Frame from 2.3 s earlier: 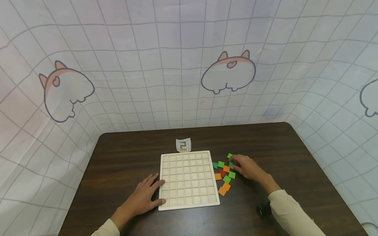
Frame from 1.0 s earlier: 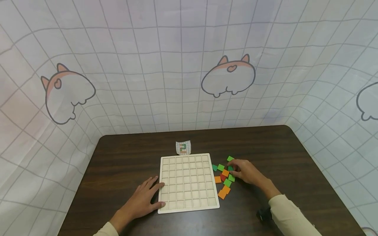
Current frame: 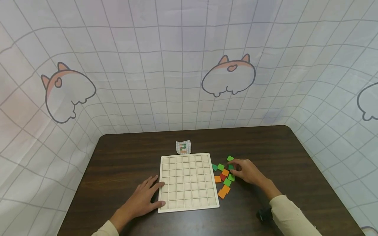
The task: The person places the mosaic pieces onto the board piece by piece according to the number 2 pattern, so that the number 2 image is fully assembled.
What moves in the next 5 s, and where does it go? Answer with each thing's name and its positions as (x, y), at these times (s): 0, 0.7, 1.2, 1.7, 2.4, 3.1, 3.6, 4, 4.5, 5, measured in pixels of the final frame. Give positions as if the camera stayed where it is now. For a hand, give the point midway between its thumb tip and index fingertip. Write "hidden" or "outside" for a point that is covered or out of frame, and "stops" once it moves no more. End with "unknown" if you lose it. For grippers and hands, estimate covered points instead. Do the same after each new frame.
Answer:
dark green quarter-circle tile: (231, 167) (224, 166) (220, 166) (217, 166) (213, 166) (206, 169) (206, 173) stops
right hand: (227, 166) (220, 165) (218, 165) (214, 164) (211, 164) (207, 164) (206, 167) (205, 168) (204, 172) (205, 174)

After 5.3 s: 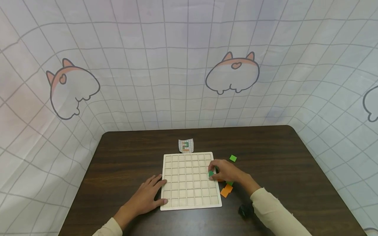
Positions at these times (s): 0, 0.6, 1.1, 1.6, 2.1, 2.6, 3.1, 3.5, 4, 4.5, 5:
dark green quarter-circle tile: (211, 173) (213, 172) (209, 167) (206, 166) (203, 162) (200, 162) (198, 162) (196, 163) stops
right hand: (208, 173) (208, 173) (204, 167) (202, 165) (200, 162) (197, 161) (195, 162) stops

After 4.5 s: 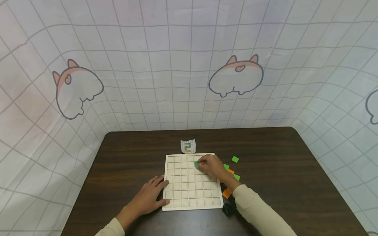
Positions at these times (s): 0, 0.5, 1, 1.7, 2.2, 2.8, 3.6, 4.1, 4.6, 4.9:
right hand: (196, 163) (196, 163) (199, 162) (222, 157) (233, 157) (232, 157) (232, 158) (230, 160) (231, 158) (230, 157)

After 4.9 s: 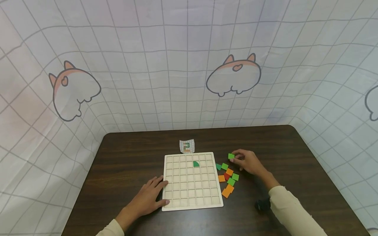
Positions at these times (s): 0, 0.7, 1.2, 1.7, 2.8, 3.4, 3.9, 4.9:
light green square tile: (231, 156) (225, 156) (217, 156) (211, 156) (200, 159) (197, 162) (195, 162) (192, 164)
right hand: (229, 156) (223, 155) (216, 156) (210, 155) (200, 158) (197, 160) (195, 161) (192, 162)

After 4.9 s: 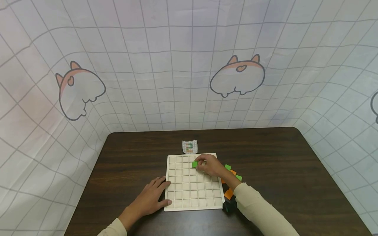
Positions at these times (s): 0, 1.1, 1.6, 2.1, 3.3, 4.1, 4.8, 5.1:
right hand: (195, 163) (193, 163) (192, 163) (192, 163) (212, 162) (230, 167) stops

